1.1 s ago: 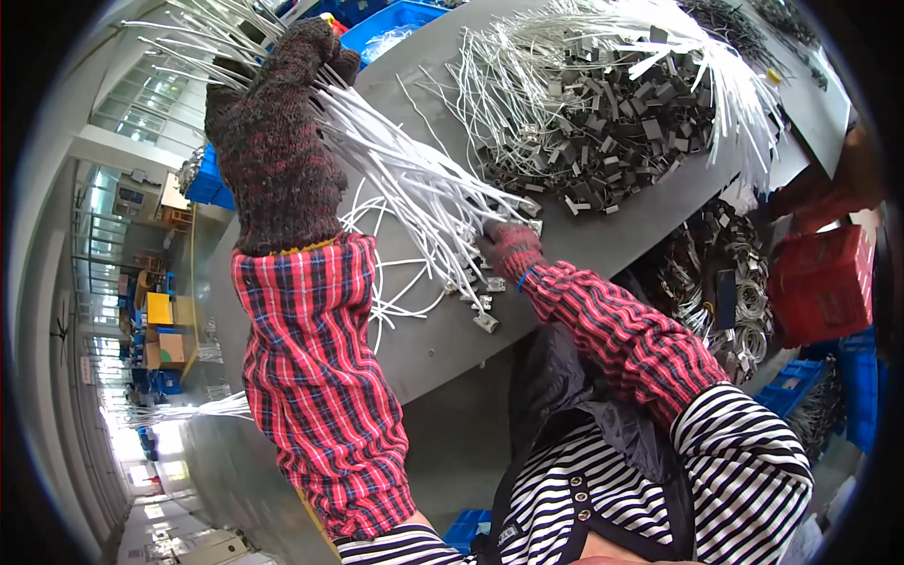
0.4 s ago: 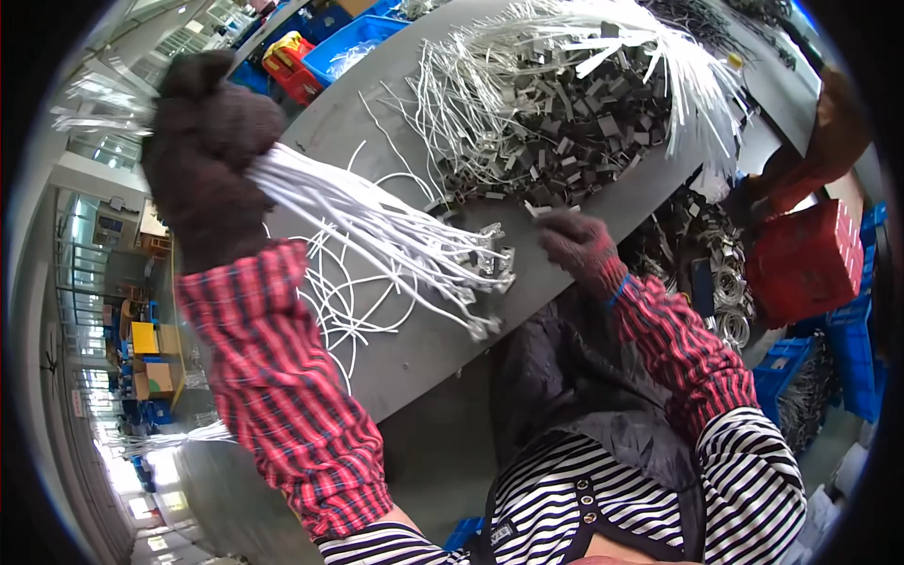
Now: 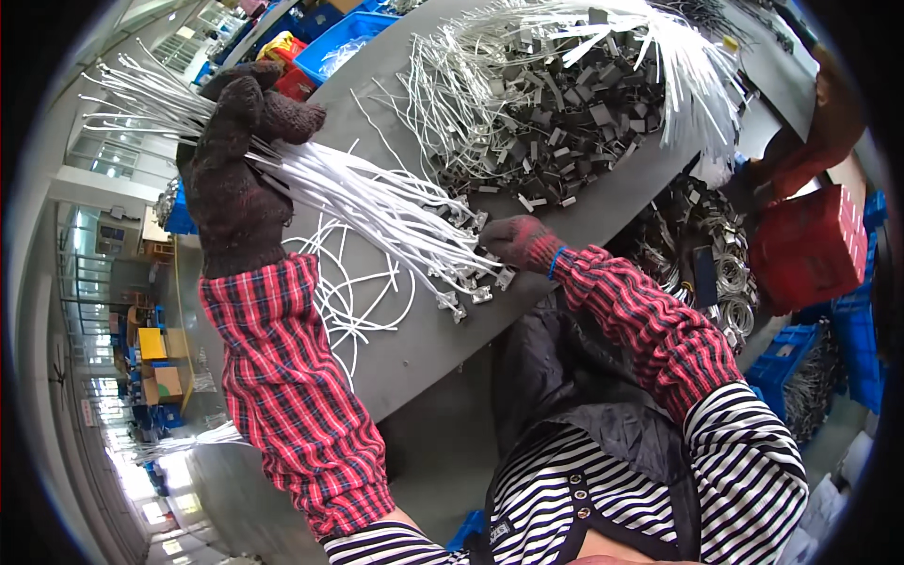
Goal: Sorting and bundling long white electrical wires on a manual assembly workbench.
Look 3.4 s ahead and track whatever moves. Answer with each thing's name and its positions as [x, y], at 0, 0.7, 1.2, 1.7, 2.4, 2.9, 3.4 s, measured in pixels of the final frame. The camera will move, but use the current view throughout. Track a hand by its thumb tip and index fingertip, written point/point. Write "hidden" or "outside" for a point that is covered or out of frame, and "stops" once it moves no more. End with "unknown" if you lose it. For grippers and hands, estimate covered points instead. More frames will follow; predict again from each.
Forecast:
bundle of long white wires with connectors: [311, 175] [306, 160] [325, 160] [351, 183] [337, 208] [328, 226] [361, 170]
left hand: [233, 88]/[263, 71] [268, 85]/[293, 61] [266, 45]/[309, 68] [442, 208]/[428, 188] [384, 198]/[386, 201] [375, 226]/[369, 205] [423, 203]/[354, 164]
right hand: [490, 246]/[483, 240] [496, 248]/[496, 238] [368, 277]/[370, 153] [420, 269]/[425, 227] [673, 171]/[661, 170] [644, 279]/[645, 275] [337, 159]/[319, 161]

